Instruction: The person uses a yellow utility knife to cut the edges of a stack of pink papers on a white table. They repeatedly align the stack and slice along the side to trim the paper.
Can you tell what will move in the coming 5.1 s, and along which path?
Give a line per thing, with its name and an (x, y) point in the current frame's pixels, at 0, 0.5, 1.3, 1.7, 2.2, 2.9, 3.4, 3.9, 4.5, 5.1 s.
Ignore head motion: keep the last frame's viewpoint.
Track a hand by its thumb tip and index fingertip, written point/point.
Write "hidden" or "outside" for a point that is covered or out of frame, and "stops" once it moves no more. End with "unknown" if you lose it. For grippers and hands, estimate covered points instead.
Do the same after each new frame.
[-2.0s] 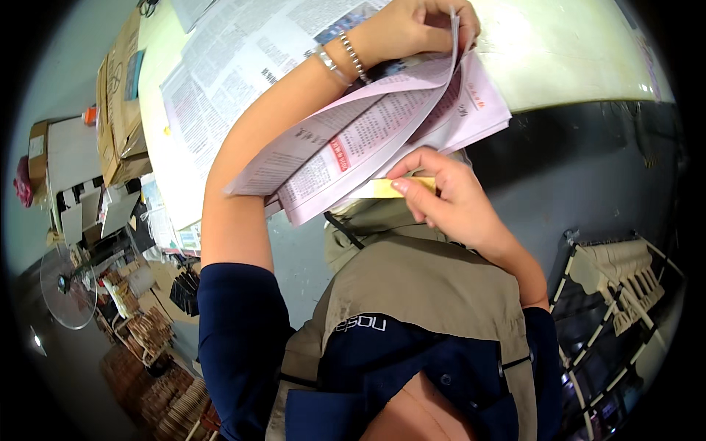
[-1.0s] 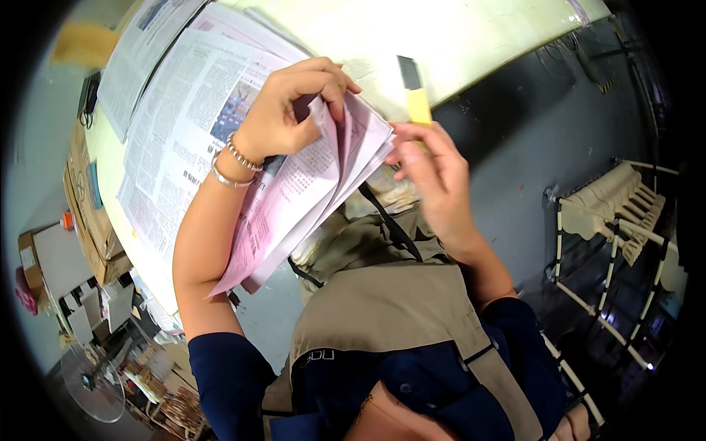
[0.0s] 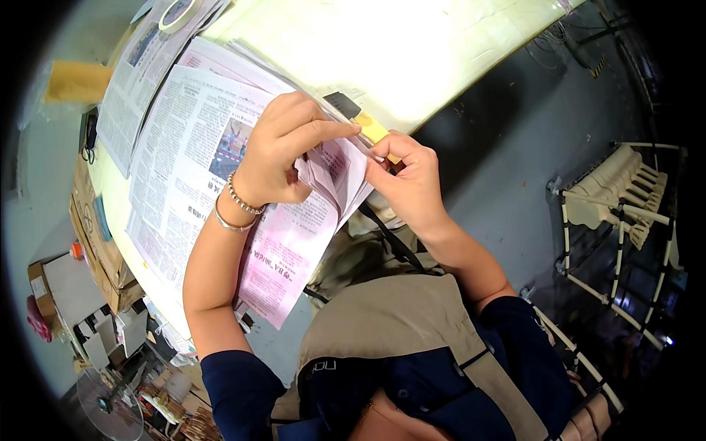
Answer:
yellow utility knife: (365, 123) (365, 129) (428, 135) (424, 135) (396, 138) (372, 188) (288, 294) (423, 191) (405, 129) (409, 127)
stack of pink newspaper sheets: (289, 218) (293, 220) (298, 221) (301, 221) (299, 220) (286, 230) (274, 230) (284, 220) (294, 223) (296, 224)
left hand: (305, 170)/(349, 134) (306, 172)/(300, 161) (317, 166)/(328, 159) (318, 161)/(331, 158) (320, 156)/(345, 154) (317, 155)/(328, 147) (319, 107)/(311, 102) (320, 132)/(317, 119) (309, 172)/(318, 164) (307, 168)/(319, 166)
right hand: (354, 160)/(368, 164) (342, 164)/(369, 170) (456, 134)/(434, 125) (442, 125)/(425, 127) (397, 119)/(388, 135) (377, 179)/(364, 185) (294, 292)/(289, 289) (442, 199)/(419, 194) (376, 176)/(379, 151) (386, 168)/(385, 147)

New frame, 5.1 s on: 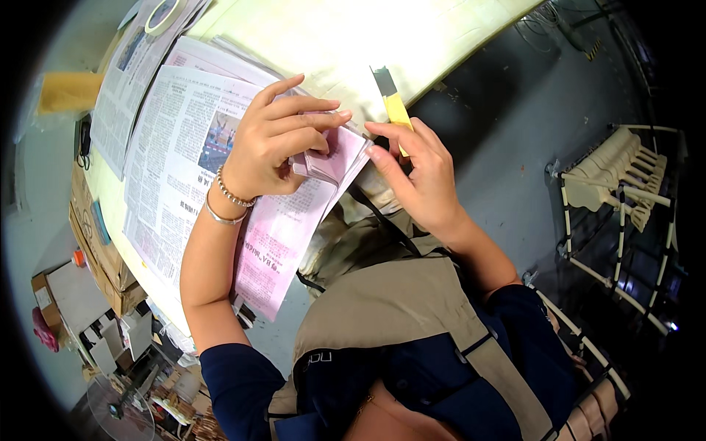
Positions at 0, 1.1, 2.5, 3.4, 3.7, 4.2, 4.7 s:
yellow utility knife: (395, 108) (394, 111) (360, 165) (304, 291) (418, 158) (389, 115) (396, 108)
left hand: (294, 155)/(305, 152) (304, 156)/(322, 142) (305, 143)/(313, 135) (295, 97)/(284, 103) (297, 120)/(300, 115) (299, 153)/(312, 143) (303, 143)/(318, 143)
right hand: (373, 151)/(371, 129) (393, 91)/(387, 103) (362, 150)/(355, 161) (309, 288)/(308, 286) (436, 163)/(414, 154) (392, 153)/(374, 139) (398, 139)/(383, 124)

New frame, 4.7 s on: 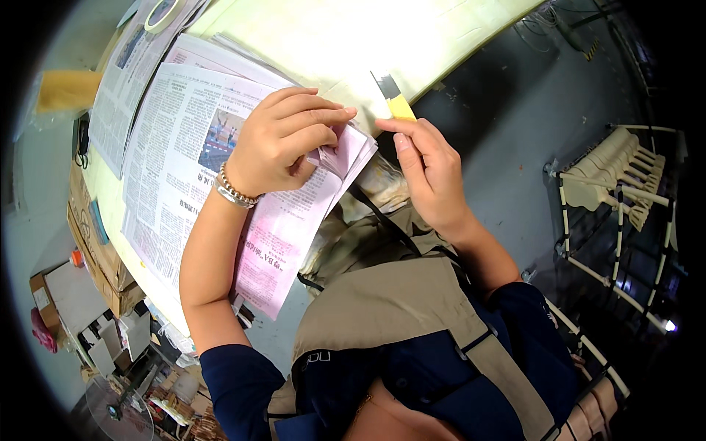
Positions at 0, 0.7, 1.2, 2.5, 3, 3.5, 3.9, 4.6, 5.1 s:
yellow utility knife: (398, 107) (411, 124) (404, 116) (386, 134) (319, 227) (291, 294) (442, 146) (423, 109) (420, 125)
stack of pink newspaper sheets: (287, 209) (288, 209) (287, 208) (283, 209) (272, 217) (273, 208) (283, 202) (284, 210) (282, 211)
left hand: (305, 141)/(320, 141) (306, 143)/(324, 140) (308, 145)/(326, 142) (305, 144)/(332, 133) (308, 106)/(296, 109) (305, 87)/(292, 93) (300, 121)/(306, 116) (304, 159)/(310, 147) (305, 160)/(310, 148)
right hand: (400, 137)/(385, 123) (435, 120)/(419, 114) (420, 99)/(407, 105) (389, 114)/(382, 126) (326, 217)/(323, 220) (296, 286)/(297, 286) (452, 149)/(436, 151) (435, 119)/(404, 129) (443, 121)/(424, 114)

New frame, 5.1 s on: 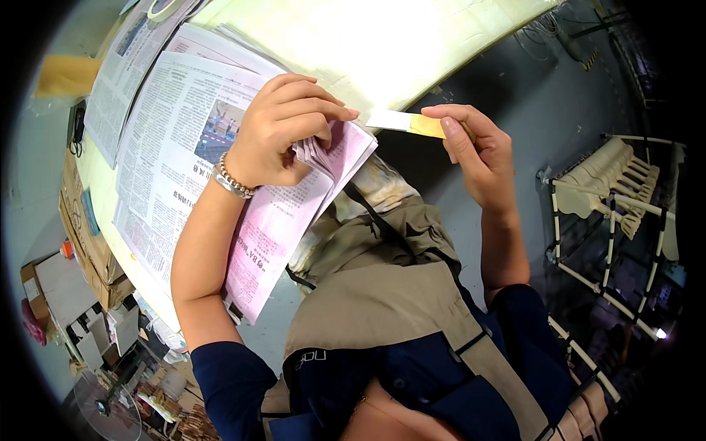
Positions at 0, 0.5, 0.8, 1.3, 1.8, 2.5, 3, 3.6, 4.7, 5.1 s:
yellow utility knife: (420, 125) (420, 96) (371, 108) (362, 113) (363, 115) (367, 116) (368, 116) (419, 104) (386, 131) (394, 119)
left hand: (303, 155)/(309, 142) (304, 158)/(307, 145) (306, 153)/(306, 143) (301, 152)/(299, 144) (302, 162)/(298, 147) (306, 158)/(301, 146) (303, 156)/(300, 147) (309, 148)/(323, 139) (306, 146)/(325, 136) (307, 154)/(338, 131)
right hand: (443, 121)/(424, 113) (442, 120)/(419, 108) (361, 141)/(365, 137) (344, 145)/(360, 147) (343, 146)/(360, 149) (348, 143)/(365, 148) (348, 145)/(365, 147) (446, 95)/(426, 92) (395, 116)/(382, 124) (402, 102)/(390, 110)

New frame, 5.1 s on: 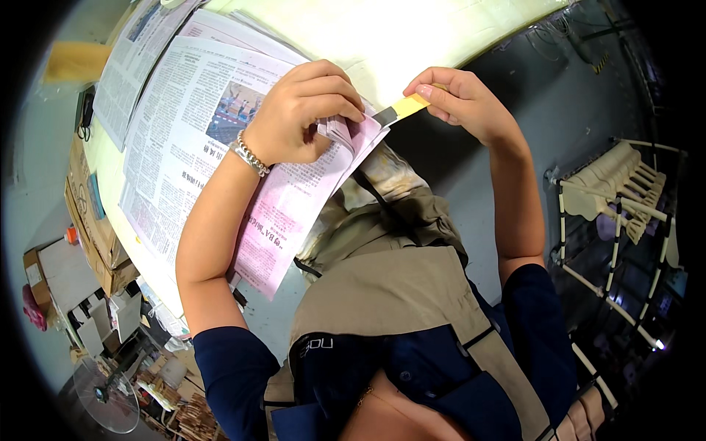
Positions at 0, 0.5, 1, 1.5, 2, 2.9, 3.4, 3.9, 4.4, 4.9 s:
yellow utility knife: (406, 107) (396, 127) (321, 211) (292, 274) (423, 119) (399, 98) (429, 101) (419, 91) (390, 108) (384, 133)
stack of pink newspaper sheets: (293, 185) (293, 187) (275, 195) (276, 188) (289, 182) stops
left hand: (319, 138)/(350, 116) (317, 132)/(350, 117) (322, 85)/(314, 87) (311, 77)/(302, 81) (304, 110)/(340, 90) (309, 133)/(355, 108) (314, 127)/(363, 111) (314, 127)/(367, 108) (314, 126)/(364, 107) (314, 122)/(346, 113)
right hand: (414, 90)/(402, 98) (404, 111)/(392, 119) (329, 202)/(322, 206) (300, 268)/(298, 267) (443, 143)/(418, 137) (391, 131)/(382, 116) (455, 87)/(435, 92) (430, 67)/(420, 79) (393, 86)/(384, 100) (391, 117)/(382, 126)

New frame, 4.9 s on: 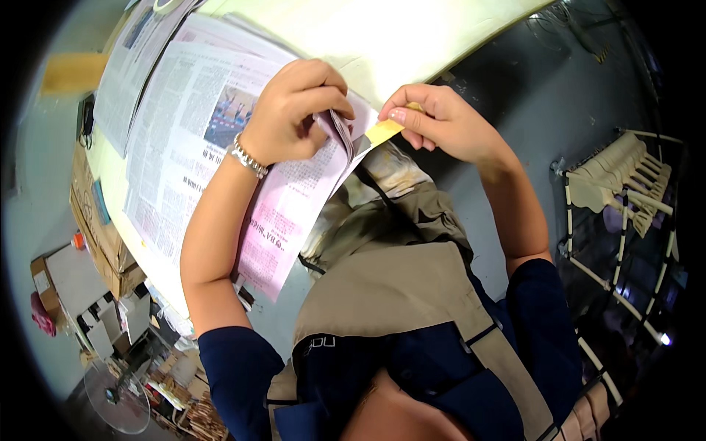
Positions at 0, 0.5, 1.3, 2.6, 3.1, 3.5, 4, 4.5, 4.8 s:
yellow utility knife: (384, 130) (291, 255) (451, 114) (402, 127) (412, 112) (407, 86) (386, 83) (373, 86) (378, 84)
stack of pink newspaper sheets: (292, 187) (278, 187) (286, 188) (288, 185) (292, 185) stops
left hand: (313, 121)/(344, 112) (313, 81)/(306, 83) (311, 131)/(315, 113) (304, 130)/(310, 122) (307, 141)/(315, 123) (308, 133)/(319, 122) (309, 129)/(316, 123) (315, 135)/(312, 127) (314, 133)/(315, 127)
right hand: (390, 113)/(382, 123) (299, 249)/(297, 248) (458, 121)/(430, 133) (428, 137)/(398, 150) (434, 122)/(415, 134) (397, 126)/(389, 107) (363, 121)/(370, 120) (347, 128)/(366, 128) (354, 121)/(367, 122)

